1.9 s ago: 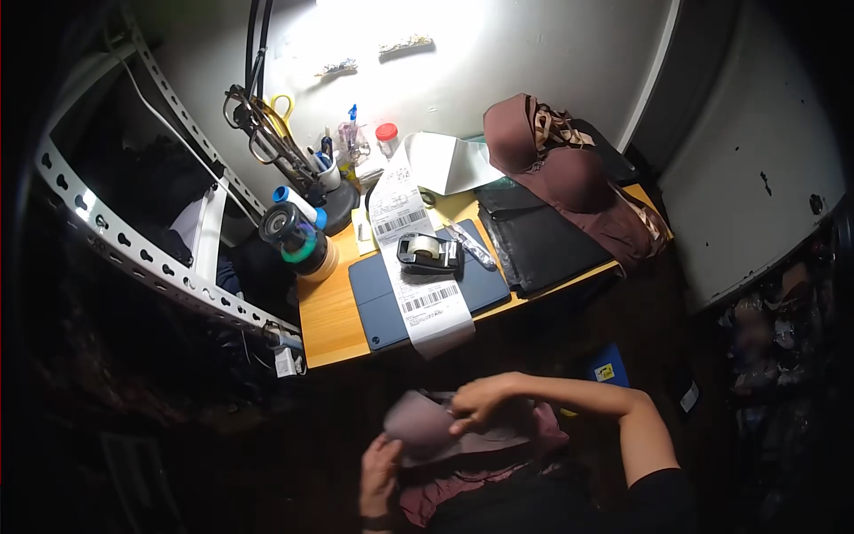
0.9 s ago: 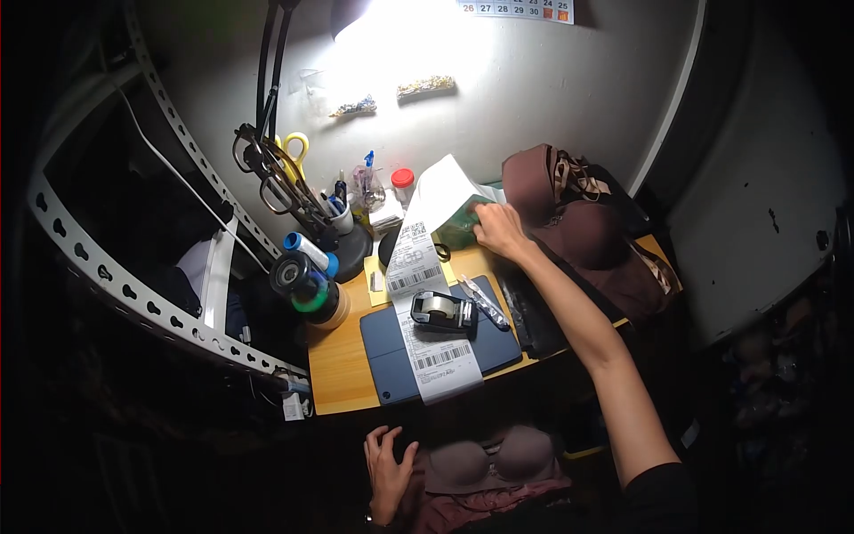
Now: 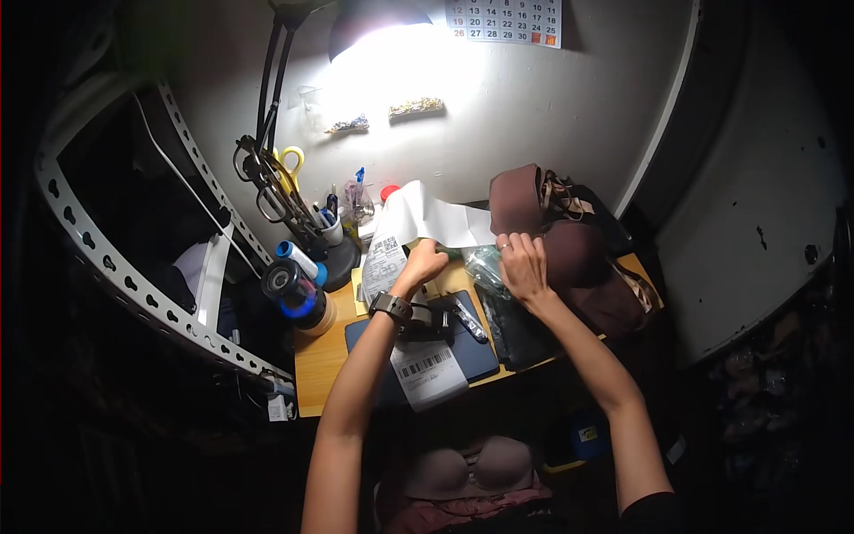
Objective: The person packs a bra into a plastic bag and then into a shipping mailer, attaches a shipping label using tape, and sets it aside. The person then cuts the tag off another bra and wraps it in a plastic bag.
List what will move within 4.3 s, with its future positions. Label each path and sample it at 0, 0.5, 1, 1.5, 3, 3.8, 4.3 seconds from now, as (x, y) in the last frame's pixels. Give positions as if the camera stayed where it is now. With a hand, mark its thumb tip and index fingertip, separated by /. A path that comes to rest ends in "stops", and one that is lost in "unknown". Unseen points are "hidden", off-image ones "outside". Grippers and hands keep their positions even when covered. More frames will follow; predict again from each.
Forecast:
clear plastic bag: hidden hidden hidden (513, 256) (535, 384) (482, 424) (442, 440)
green pack of plastic bags: (486, 264) (489, 265) (500, 253) (504, 260) stops
strip of white shipping labels: (388, 254) (389, 272) stops
left hand: (449, 254)/(439, 247) (470, 275)/(474, 267) (504, 265)/(493, 247) (494, 261)/(496, 250) (459, 414)/(467, 422) (456, 442)/(455, 453) (442, 456)/(447, 455)
right hand: (502, 259)/(495, 244) (490, 281)/(493, 270) (504, 254)/(512, 251) (516, 232)/(525, 240) (590, 344)/(598, 346) (501, 426)/(508, 429) (450, 463)/(453, 456)

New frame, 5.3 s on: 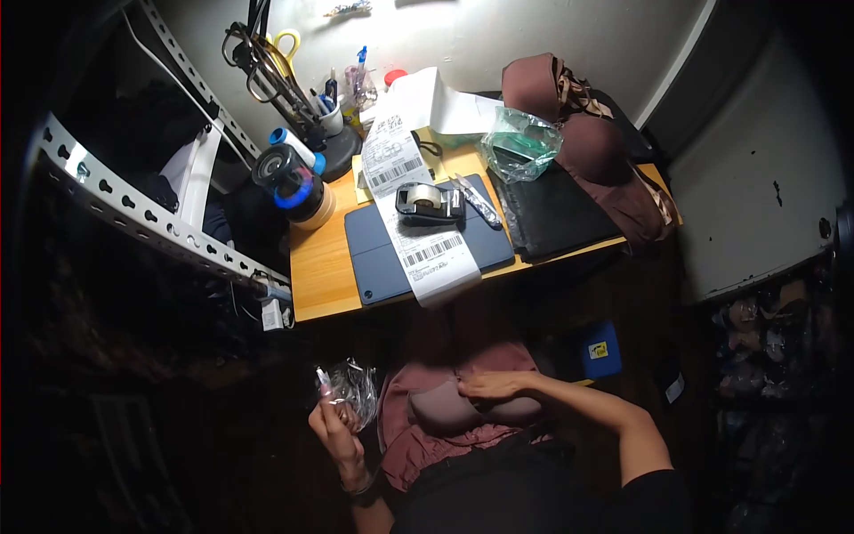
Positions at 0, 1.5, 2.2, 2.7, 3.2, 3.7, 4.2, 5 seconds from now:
light mauve bra: (467, 403) (490, 375) (478, 375) (462, 381) (486, 360) (461, 366) (464, 380) (453, 379)
clear plastic bag: (350, 391) (480, 363) (486, 375) (465, 372) (491, 362) (459, 368) (472, 382) (462, 398)
left hand: (320, 390)/(338, 416) (534, 425)/(544, 408) (433, 328)/(445, 335) (471, 421)/(439, 361) (464, 382)/(457, 374) (449, 384)/(444, 379) (444, 400)/(439, 391) (378, 450)/(387, 438)
right hand: (458, 399)/(461, 391) (483, 372)/(477, 366) (484, 343)/(477, 333) (469, 339)/(463, 336) (504, 331)/(483, 335) (478, 368)/(471, 368) (506, 369)/(506, 358) (559, 419)/(555, 405)

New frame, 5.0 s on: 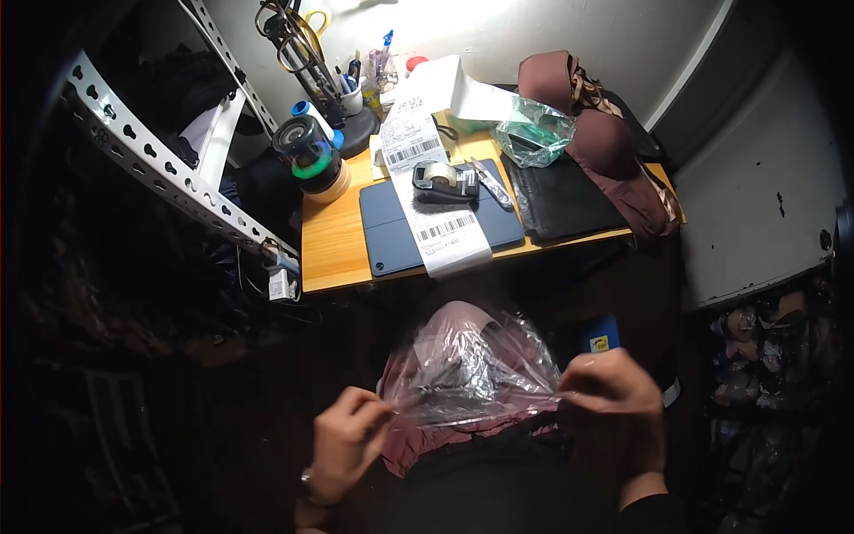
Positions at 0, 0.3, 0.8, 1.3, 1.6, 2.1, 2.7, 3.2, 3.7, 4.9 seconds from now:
light mauve bra: (463, 350) (470, 354) (470, 354) (470, 354) (470, 354) (470, 354) (478, 358) (483, 356) stops
clear plastic bag: (470, 371) (474, 378) (472, 359) (472, 359) (472, 359) (472, 359) (481, 357) stops
black tape dispenser: (446, 183) (446, 183) (433, 194) (437, 213) stops
left hand: (382, 420)/(393, 407) (431, 435)/(419, 423) (440, 255)/(411, 205) (439, 241)/(429, 181) (438, 242)/(451, 227) (406, 369)/(411, 325) (437, 384)/(443, 381) (441, 355)/(436, 367) (443, 357)/(438, 370) (433, 323)/(405, 297)
right hand: (567, 394)/(564, 379) (538, 407)/(537, 383) (440, 218)/(439, 166) (445, 218)/(459, 223) (464, 257)/(468, 265) (541, 316)/(547, 298) (523, 371)/(517, 383) (535, 308)/(535, 300) (505, 257)/(508, 264) (482, 240)/(477, 227)

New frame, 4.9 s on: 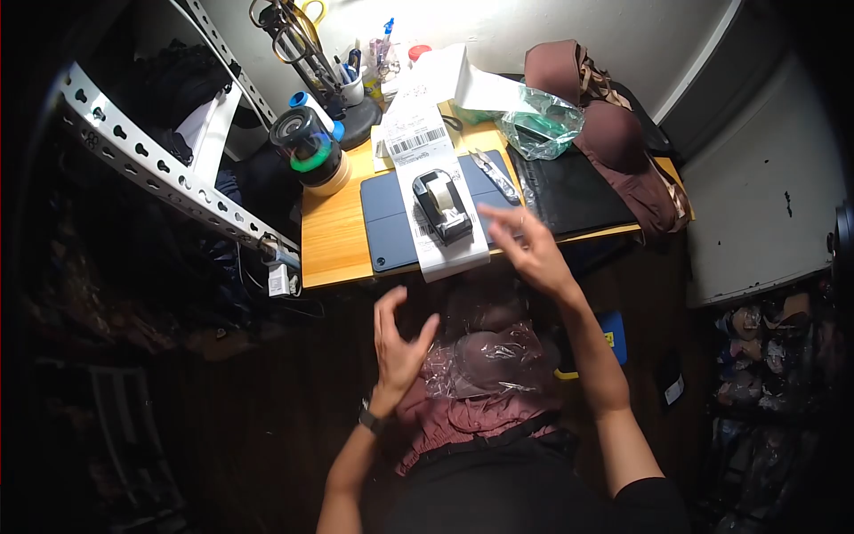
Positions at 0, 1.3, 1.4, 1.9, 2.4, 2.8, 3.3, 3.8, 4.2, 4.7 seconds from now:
clear plastic bag: (487, 356) (494, 355) (496, 352) (490, 361) (490, 361) (504, 358) (482, 337) (505, 357) stops
left hand: (435, 320)/(406, 294) (496, 362)/(473, 318) (499, 359)/(476, 313) (448, 228)/(447, 173) (455, 251)/(465, 229) (505, 357)/(487, 318) (447, 324)/(452, 320) (448, 391)/(448, 388) (416, 345)/(405, 328) (512, 295)/(510, 274)
right hand: (487, 236)/(482, 222) (496, 326)/(523, 308) (498, 298)/(519, 294) (451, 203)/(466, 210) (476, 325)/(489, 313) (530, 350)/(546, 333) (468, 329)/(473, 315) (551, 193)/(559, 194) (552, 178)/(562, 177) (606, 164)/(605, 164)

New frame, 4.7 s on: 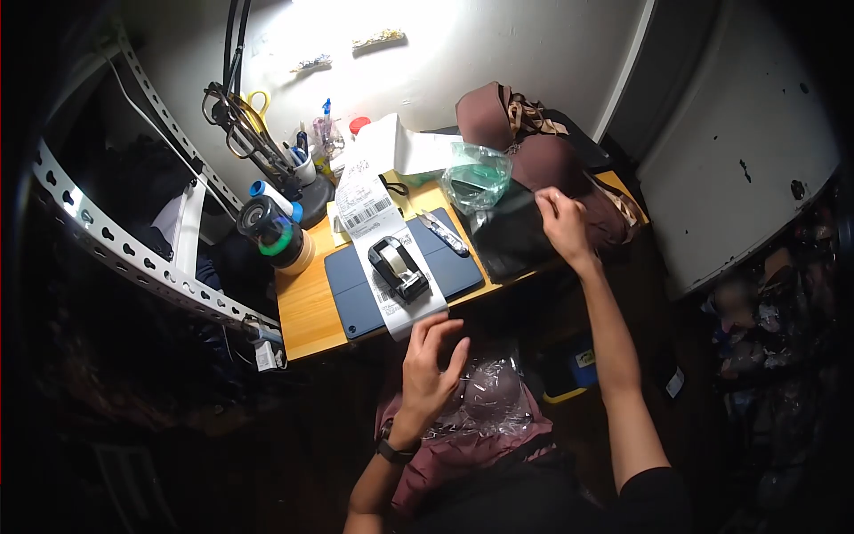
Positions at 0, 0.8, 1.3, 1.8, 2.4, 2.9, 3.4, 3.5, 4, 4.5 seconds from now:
light mauve bra: (478, 391) (468, 402) (530, 410) (472, 402) (463, 413) (448, 384) hidden hidden hidden hidden
clear plastic bag: (480, 396) (473, 405) (535, 414) (472, 403) (461, 418) (449, 385) hidden hidden hidden hidden
black shipping mailer: (520, 234) (434, 366) (451, 373) (453, 365) (449, 365) (456, 401) (443, 375) (443, 370) (450, 378) (449, 382)
left hand: (467, 341)/(462, 324) (406, 380)/(395, 376) (445, 386)/(430, 369) (444, 414)/(443, 390) (432, 417)/(423, 389) (431, 440)/(425, 383) (398, 385)/(404, 377) (401, 392)/(403, 390) (413, 394)/(399, 387) (415, 402)/(423, 404)
right hand: (539, 201)/(539, 201) (451, 399)/(470, 374) (529, 410)/(504, 398) (478, 363)/(471, 371) (498, 370)/(497, 370) (508, 368)/(510, 370) (498, 345)/(499, 350) (495, 356)/(495, 360) (488, 368)/(488, 361) (424, 417)/(421, 411)

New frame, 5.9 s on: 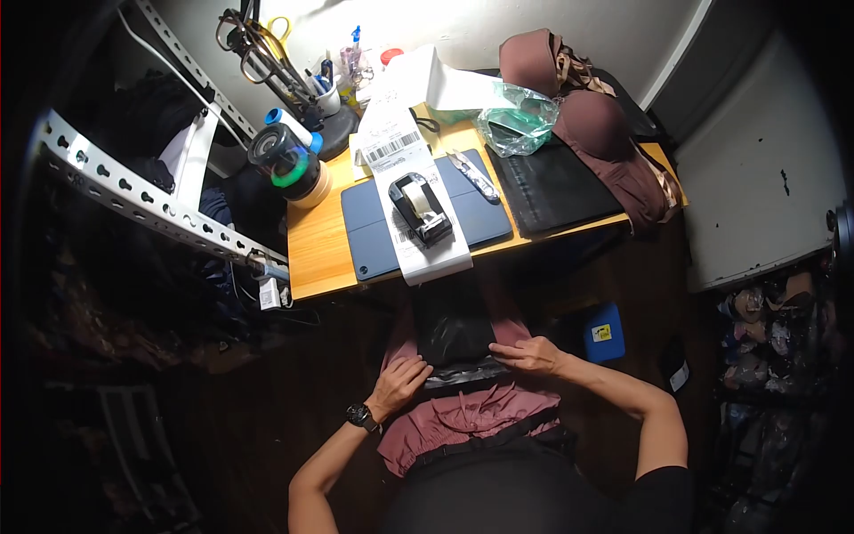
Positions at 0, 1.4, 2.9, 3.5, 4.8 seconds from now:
strip of white shipping labels: (390, 139) (390, 139) (406, 175) (381, 189) (425, 236)
black tape dispenser: (420, 208) (420, 208) (438, 147) (313, 115) (421, 181)
black shipping mailer: (456, 334) (452, 376) (406, 389) stops
left hand: (419, 378)/(431, 366) (415, 343)/(403, 351) (445, 246)/(425, 216) (415, 265)/(405, 240) (440, 285)/(435, 246)
right hand: (512, 361)/(499, 357) (557, 334)/(563, 335) (440, 148)/(433, 154) (324, 136)/(324, 110) (475, 395)/(461, 390)

